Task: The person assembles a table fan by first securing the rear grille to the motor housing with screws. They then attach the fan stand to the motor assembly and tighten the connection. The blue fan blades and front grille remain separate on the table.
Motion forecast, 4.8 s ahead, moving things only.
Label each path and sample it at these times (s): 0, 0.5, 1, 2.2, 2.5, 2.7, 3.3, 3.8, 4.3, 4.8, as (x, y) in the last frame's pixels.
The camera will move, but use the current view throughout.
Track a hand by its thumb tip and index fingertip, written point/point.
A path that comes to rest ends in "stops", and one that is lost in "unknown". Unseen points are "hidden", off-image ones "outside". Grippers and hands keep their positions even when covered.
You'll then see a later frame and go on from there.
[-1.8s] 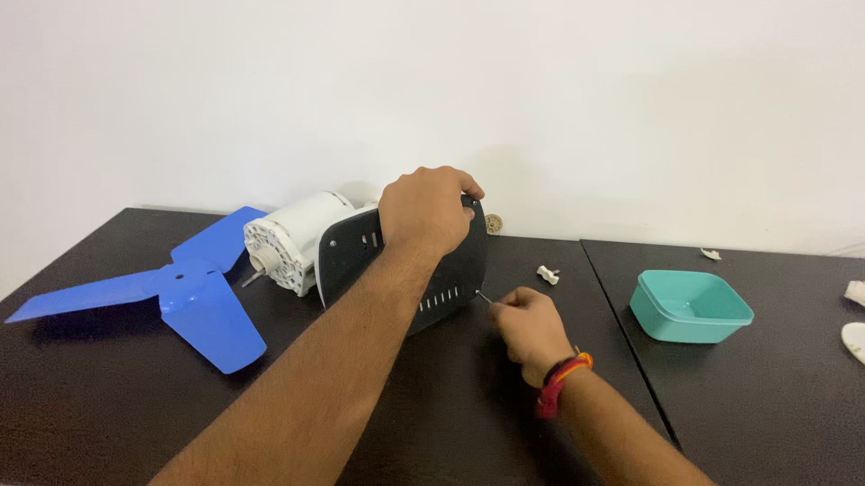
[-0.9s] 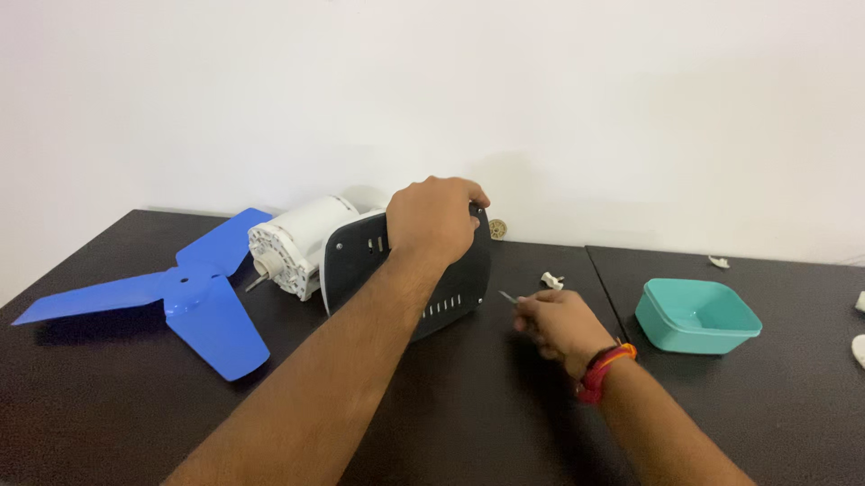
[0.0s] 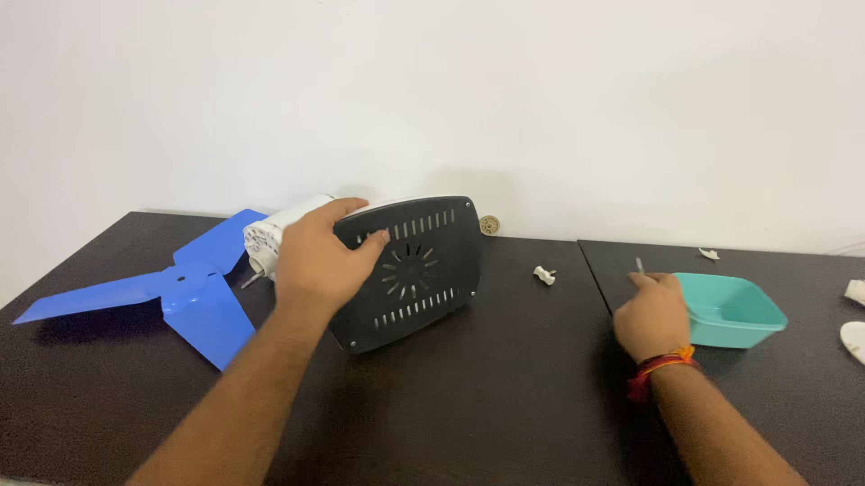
white fan stand with black-bottomed base: (408, 274) (460, 255) (506, 252) (561, 265) (564, 269) (565, 271) (557, 267) (588, 275) (588, 275) (588, 284)
green-handled screwdriver: (641, 269) (667, 306) (667, 306) (667, 306) (667, 306) (667, 306) hidden hidden hidden hidden
small white wing knob: (545, 275) (545, 275) hidden (473, 215) (458, 241) (432, 259) (468, 244) (449, 258) (455, 265) (462, 273)
left hand: (380, 239)/(363, 211) (462, 278)/(434, 214) (484, 315)/(483, 244) (440, 304)/(436, 263) (445, 311)/(427, 259) (444, 313)/(433, 263) (443, 308)/(425, 263) (406, 297)/(395, 250) (408, 300)/(399, 255) (417, 306)/(420, 278)
right hand: (638, 302)/(630, 279) (600, 280)/(607, 254) (575, 275)/(576, 250) (485, 214)/(471, 210) (465, 256)/(456, 237) (446, 262)/(440, 253) (479, 249)/(469, 241) (461, 265)/(451, 260) (463, 267)/(472, 263) (503, 319)/(480, 277)

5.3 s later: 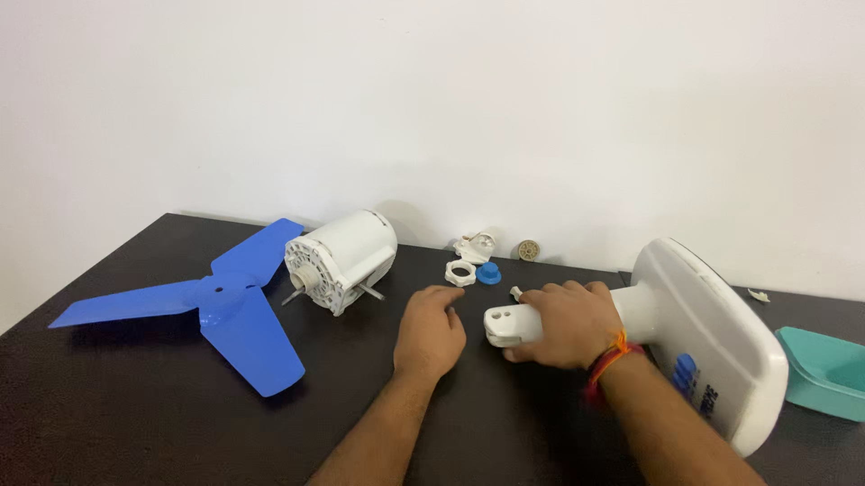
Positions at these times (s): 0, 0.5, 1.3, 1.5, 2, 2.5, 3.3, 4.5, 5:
white fan motor: (341, 259) (341, 259) (341, 259) (341, 259) (341, 259) (341, 259) (356, 256) (371, 256) (384, 252)
white plastic neck bracket: (474, 247) (472, 242) (442, 274) (445, 276) (429, 295) (410, 311) (430, 302) (417, 302) (422, 299)
left hand: (450, 309)/(460, 291) (440, 307)/(444, 271) (429, 285)/(440, 268) (433, 287)/(445, 275) (382, 315)/(381, 310) (370, 306)/(373, 287) (379, 328)/(371, 279) (385, 263)/(334, 240) (419, 258)/(411, 210)
right hand: (518, 352)/(527, 300) (482, 259)/(489, 221) (445, 302)/(449, 285) (450, 299)/(470, 267) (436, 306)/(440, 290) (414, 325)/(416, 309) (432, 316)/(441, 300) (448, 311)/(459, 255) (521, 353)/(515, 291)

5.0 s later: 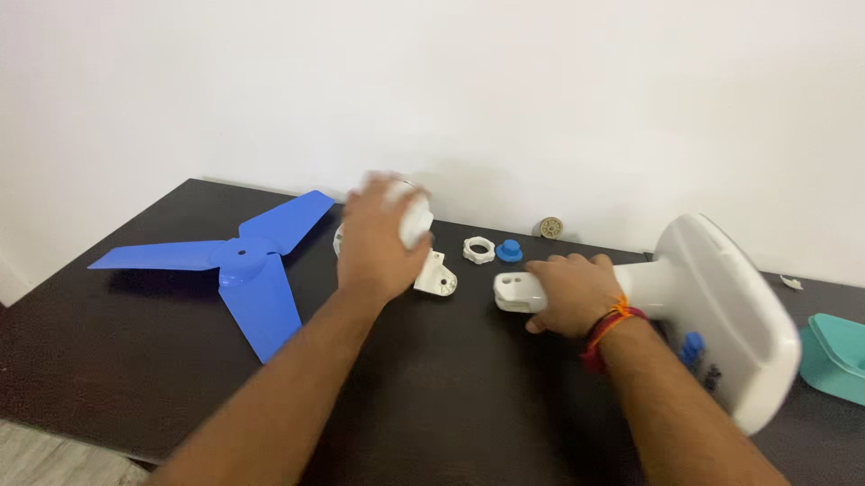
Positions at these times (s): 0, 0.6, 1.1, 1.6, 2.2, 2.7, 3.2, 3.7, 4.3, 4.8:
white fan stand with black-bottomed base: (665, 293) (631, 291) (596, 286) (591, 285) (589, 279) (602, 234) (590, 201) (590, 253) (592, 252) (597, 250)
white fan motor: (399, 227) (391, 231) (385, 227) (382, 235) (381, 235) (381, 234) (373, 227) (379, 229) stops
white plastic neck bracket: (435, 275) (450, 283) (433, 276) (427, 273) (416, 267) (427, 244) (411, 234) (421, 259) stops
teal plastic container: (837, 358) (837, 358) (837, 358) (837, 358) (837, 358) (837, 358) (837, 358) (837, 358) outside (806, 348)
left hand: (434, 234)/(427, 185) (425, 296)/(447, 268) (420, 301)/(440, 261) (432, 308)/(405, 303) (435, 262)/(441, 264) (448, 235)/(458, 244) (427, 221)/(442, 229) (438, 258)/(442, 267) stops
right hand: (532, 335)/(530, 273) (490, 327)/(491, 263) (463, 310)/(457, 250) (458, 305)/(448, 251) (461, 282)/(480, 231) (622, 269)/(607, 188) (626, 179)/(621, 137) (640, 254)/(627, 224) (810, 362)/(856, 347) (751, 395)/(755, 378)

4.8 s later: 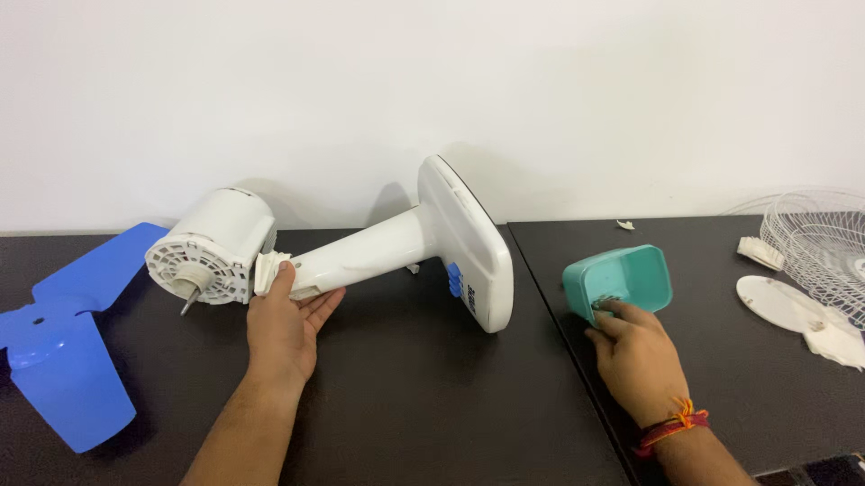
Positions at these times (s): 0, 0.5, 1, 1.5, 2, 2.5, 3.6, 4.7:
teal plastic container: (619, 283) (618, 286) (612, 282) (592, 270) (584, 278) stops
right hand: (592, 332)/(594, 317) (579, 338)/(611, 282) (577, 323)/(583, 312) (564, 304)/(571, 284) (589, 286)/(594, 286) (574, 303)/(569, 286) (578, 292)/(573, 282) (444, 188)/(444, 179)

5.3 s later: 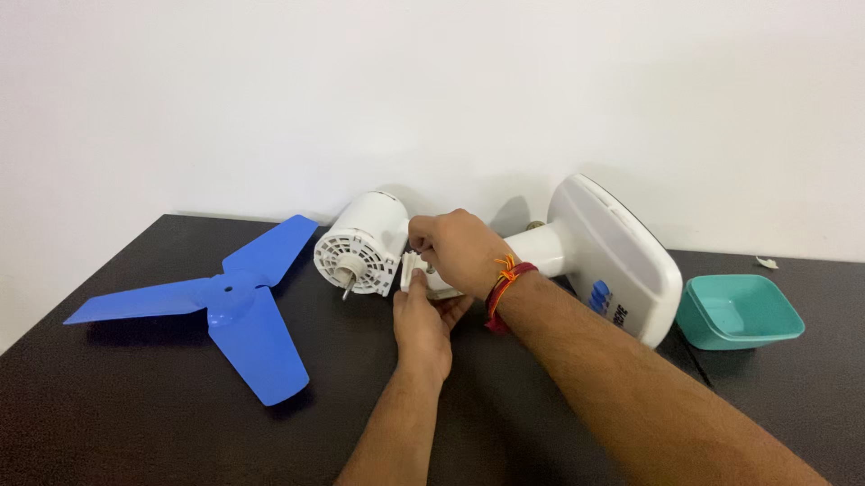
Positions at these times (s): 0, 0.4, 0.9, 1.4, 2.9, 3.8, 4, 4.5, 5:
white fan stand with black-bottomed base: (565, 251) (572, 248) (575, 249) (579, 247) (583, 255) (592, 256) (596, 256) (596, 230) (593, 224)
white plastic neck bracket: (412, 270) (416, 269) (418, 269) (423, 268) (422, 267) (425, 266) (425, 260) (423, 247) (430, 247)
metal bolt: (428, 266) (433, 265) (438, 269) (441, 264) (443, 262) (448, 265) (446, 269) (450, 252) (455, 252)
left hand: (414, 271)/(432, 278) (420, 270)/(438, 277) (423, 270)/(441, 276) (415, 271)/(443, 276) (408, 272)/(440, 273) (417, 276)/(440, 276) (418, 275)/(441, 270) (424, 264)/(443, 258) (428, 264)/(451, 255)
right hand: (424, 250)/(419, 244) (436, 261)/(429, 254) (443, 268)/(436, 259) (450, 261)/(442, 260) (457, 293)/(444, 249) (446, 274)/(448, 261) (447, 281)/(447, 263) (454, 260)/(452, 249) (459, 262)/(461, 251)

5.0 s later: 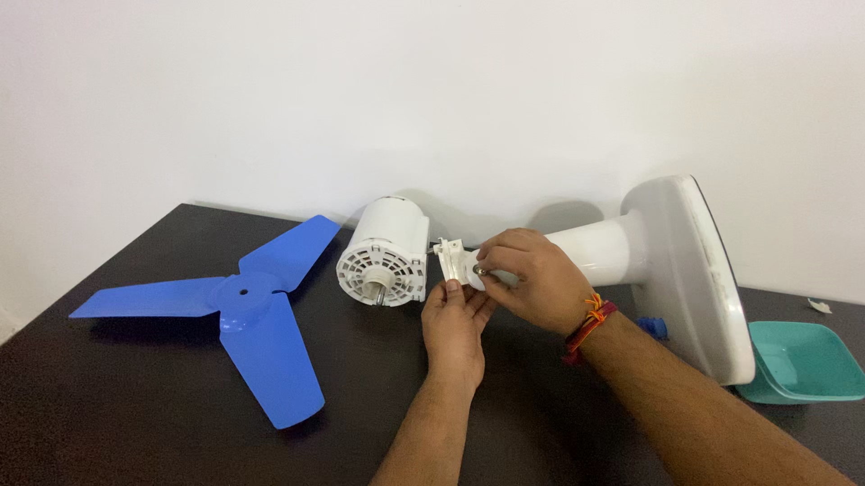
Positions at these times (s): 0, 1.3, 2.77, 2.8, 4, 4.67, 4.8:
white fan motor: (384, 252) (406, 252) (404, 253) (405, 253) stops
white plastic neck bracket: (451, 261) (467, 271) (464, 267) (465, 267) stops
left hand: (449, 279)/(473, 271) (467, 285)/(491, 294) (461, 273)/(486, 298) (462, 273)/(486, 298) (475, 283)/(494, 306) (477, 273)/(488, 306) (474, 277)/(496, 304)
right hand: (483, 281)/(486, 270) (497, 271)/(490, 263) (486, 265)/(484, 258) (487, 265)/(485, 259) (540, 301)/(527, 254) (534, 310)/(523, 263) (528, 310)/(523, 262)

